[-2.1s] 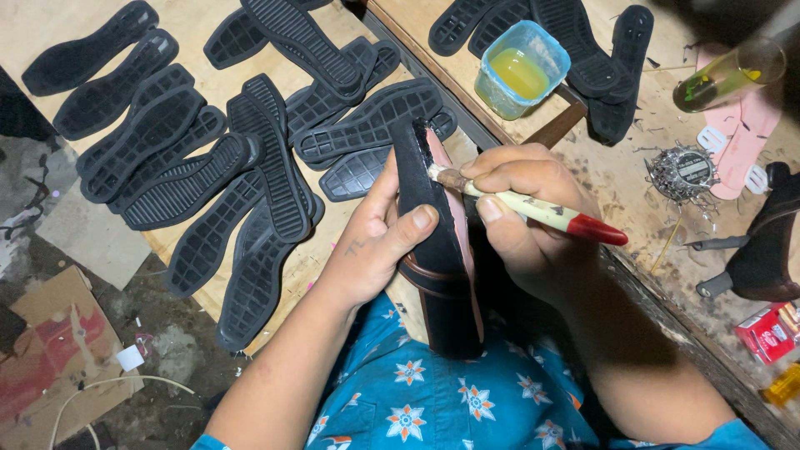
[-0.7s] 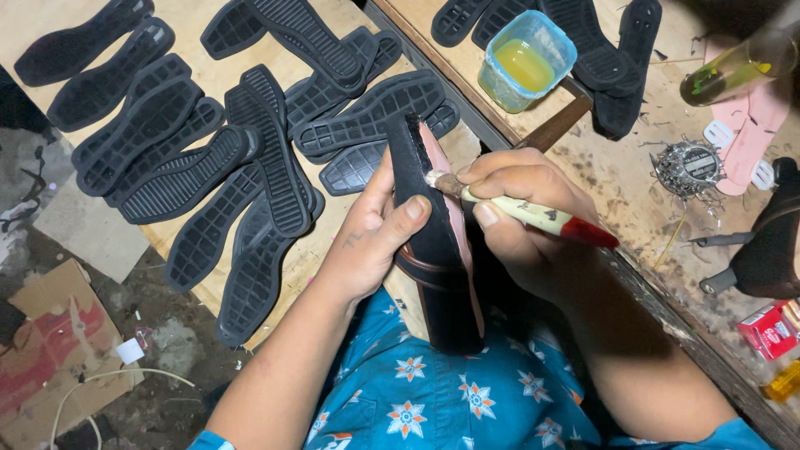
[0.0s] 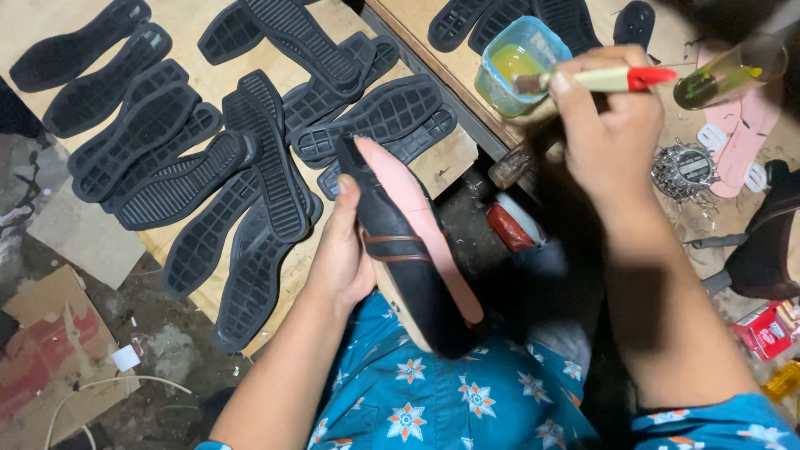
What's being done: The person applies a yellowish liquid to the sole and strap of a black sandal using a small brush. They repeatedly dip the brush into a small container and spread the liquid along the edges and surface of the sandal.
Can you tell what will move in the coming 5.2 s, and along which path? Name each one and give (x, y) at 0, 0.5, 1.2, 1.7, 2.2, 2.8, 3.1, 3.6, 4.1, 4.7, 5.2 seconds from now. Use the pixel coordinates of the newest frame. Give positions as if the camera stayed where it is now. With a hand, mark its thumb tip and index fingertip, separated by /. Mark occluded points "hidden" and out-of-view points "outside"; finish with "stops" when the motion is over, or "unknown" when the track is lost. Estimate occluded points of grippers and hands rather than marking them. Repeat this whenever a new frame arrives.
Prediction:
black sandal with pink underside: (410, 244) (398, 276) (426, 247) (425, 242) stops
small cream brush with red tip: (594, 80) (565, 23) (552, 124) (562, 120) (539, 155) (532, 179) (536, 199) (544, 179) (535, 198) (531, 216) (532, 215)
left hand: (341, 179)/(393, 174) (337, 252)/(393, 234) (406, 230)/(419, 171) (417, 239)/(422, 165) (413, 229)/(416, 162) (410, 225)/(417, 163) (406, 221)/(419, 164) (413, 228)/(421, 162) (404, 214)/(424, 162) (401, 209)/(424, 163) (403, 216)/(422, 165)
right hand: (568, 88)/(564, 87) (555, 38)/(567, 28) (530, 128)/(514, 117) (522, 128)/(518, 120) (501, 162)/(499, 141) (490, 183)/(495, 161) (496, 202)/(498, 182) (500, 178)/(506, 157) (493, 200)/(497, 176) (492, 213)/(496, 193) (490, 210)/(493, 190)

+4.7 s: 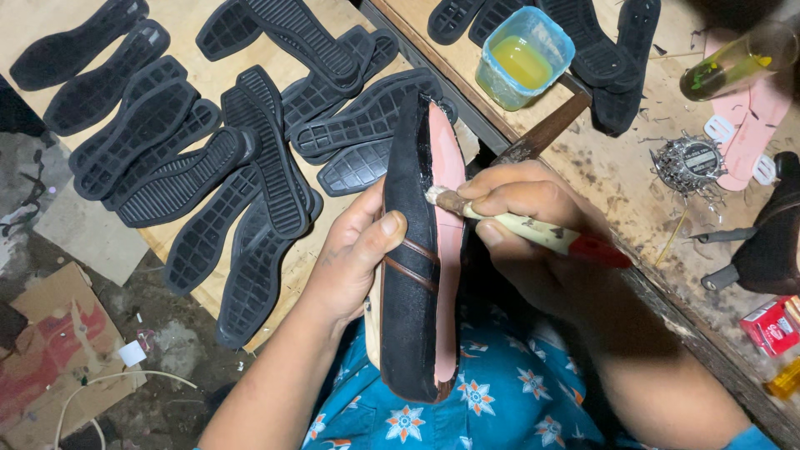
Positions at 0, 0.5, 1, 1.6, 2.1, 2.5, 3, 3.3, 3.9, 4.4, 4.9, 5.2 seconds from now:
black sandal with pink underside: (420, 245) (419, 249) (416, 246) (425, 257) (418, 239) (416, 244) (416, 242) (415, 240) (416, 236) (414, 232) (414, 223) (411, 220)
small cream brush with red tip: (528, 228) (529, 226) (521, 236) (556, 162) (516, 236) (528, 237) (525, 238) (524, 244) (533, 265) (535, 264) (517, 266) (523, 273)
left hand: (398, 219)/(423, 168) (400, 226)/(420, 171) (392, 218)/(417, 176) (400, 228)/(428, 172) (394, 211)/(413, 168) (394, 216)/(417, 175) (394, 212)/(417, 171) (391, 208)/(414, 172) (388, 205)/(410, 167) (385, 210)/(409, 165) (382, 207)/(406, 158) (375, 203)/(401, 158)
right hand: (488, 224)/(492, 204) (487, 220)/(489, 201) (482, 226)/(482, 211) (514, 171)/(512, 150) (475, 235)/(481, 212) (486, 230)/(487, 213) (484, 235)/(485, 218) (482, 242)/(481, 224) (485, 261)/(479, 247) (484, 252)/(480, 242) (471, 258)/(478, 239) (477, 269)/(473, 250)

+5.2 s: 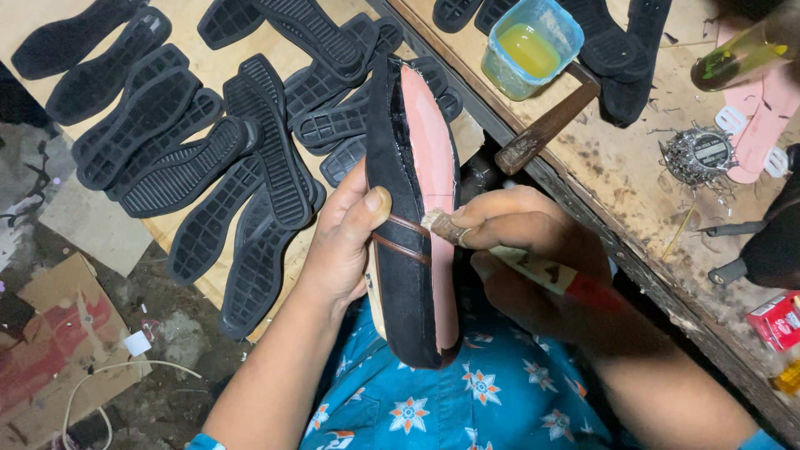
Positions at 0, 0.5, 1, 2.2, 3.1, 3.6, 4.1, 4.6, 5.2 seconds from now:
black sandal with pink underside: (414, 210) (411, 210) (409, 215) (404, 186) (402, 181) (404, 186) (402, 182) (401, 182) (393, 173)
small cream brush with red tip: (526, 264) (522, 262) (556, 246) (571, 111) (506, 223) (510, 226) (488, 250) (527, 211) (495, 256)
left hand: (378, 192)/(404, 147) (373, 182)/(405, 149) (364, 178)/(401, 157) (358, 196)/(394, 139) (372, 204)/(384, 141) (366, 198)/(387, 147) (362, 192)/(384, 149) (362, 201)/(381, 147) (367, 196)/(364, 140)
right hand: (480, 260)/(476, 240) (476, 251)/(476, 231) (502, 235)/(502, 214) (559, 109)/(533, 118) (463, 229)/(465, 205) (468, 232)/(465, 206) (450, 249)/(451, 224) (471, 214)/(474, 198) (450, 244)/(461, 224)

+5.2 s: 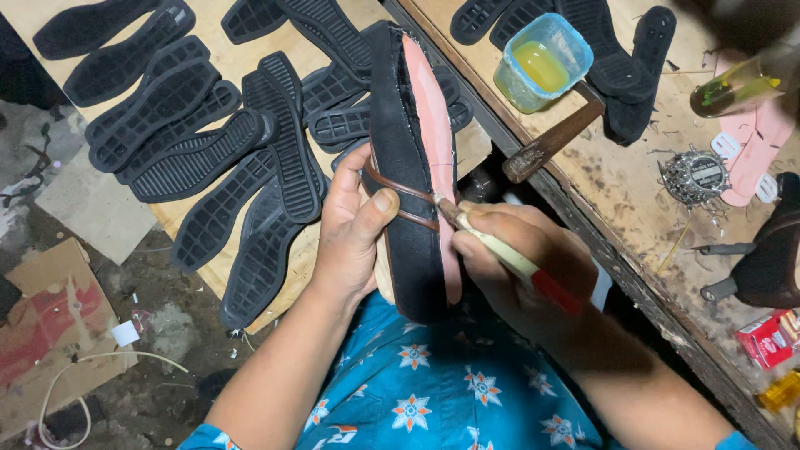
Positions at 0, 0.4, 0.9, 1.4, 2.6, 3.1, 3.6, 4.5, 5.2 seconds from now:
black sandal with pink underside: (414, 174) (420, 180) (420, 179) (417, 178) (417, 183) (425, 187) (406, 158) (410, 147) (404, 143)
small cream brush with red tip: (510, 256) (519, 262) (505, 266) (503, 270) (537, 231) (536, 227) (498, 238) (480, 226) (486, 228)
left hand: (390, 194)/(386, 141) (381, 194)/(400, 146) (380, 190)/(402, 147) (376, 189)/(398, 148) (369, 197)/(401, 148) (380, 206)/(408, 151) (395, 205)/(372, 138) (424, 244)/(359, 166) (422, 241)/(351, 169)
right hand: (467, 243)/(479, 224) (477, 248)/(482, 229) (461, 259)/(471, 234) (461, 265)/(469, 238) (483, 244)/(489, 225) (483, 231)/(492, 214) (474, 236)/(472, 217) (469, 235)/(466, 233) (460, 230)/(480, 201)

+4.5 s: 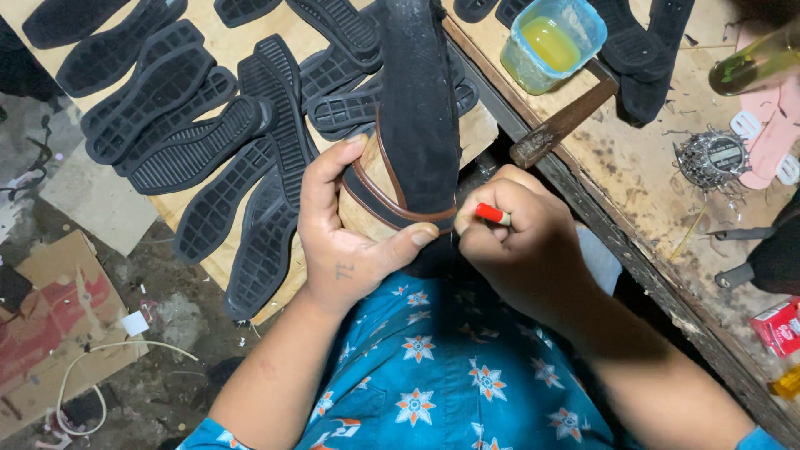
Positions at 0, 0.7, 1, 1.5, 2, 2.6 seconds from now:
black sandal with pink underside: (412, 131) (406, 128) (415, 130) (408, 129) (395, 160) (404, 160)
small cream brush with red tip: (488, 215) (494, 217) (497, 218) (499, 223) (521, 190) (497, 246)
left hand: (428, 234)/(358, 153) (426, 231)/(350, 156) (431, 235)/(354, 159) (426, 236)/(356, 154) (348, 189)/(379, 126) (359, 179)/(382, 125)
right hand: (476, 224)/(473, 222) (466, 219)/(488, 188) (465, 224)/(491, 190) (467, 219)/(499, 199) (502, 194)/(502, 177) (478, 265)/(472, 241)

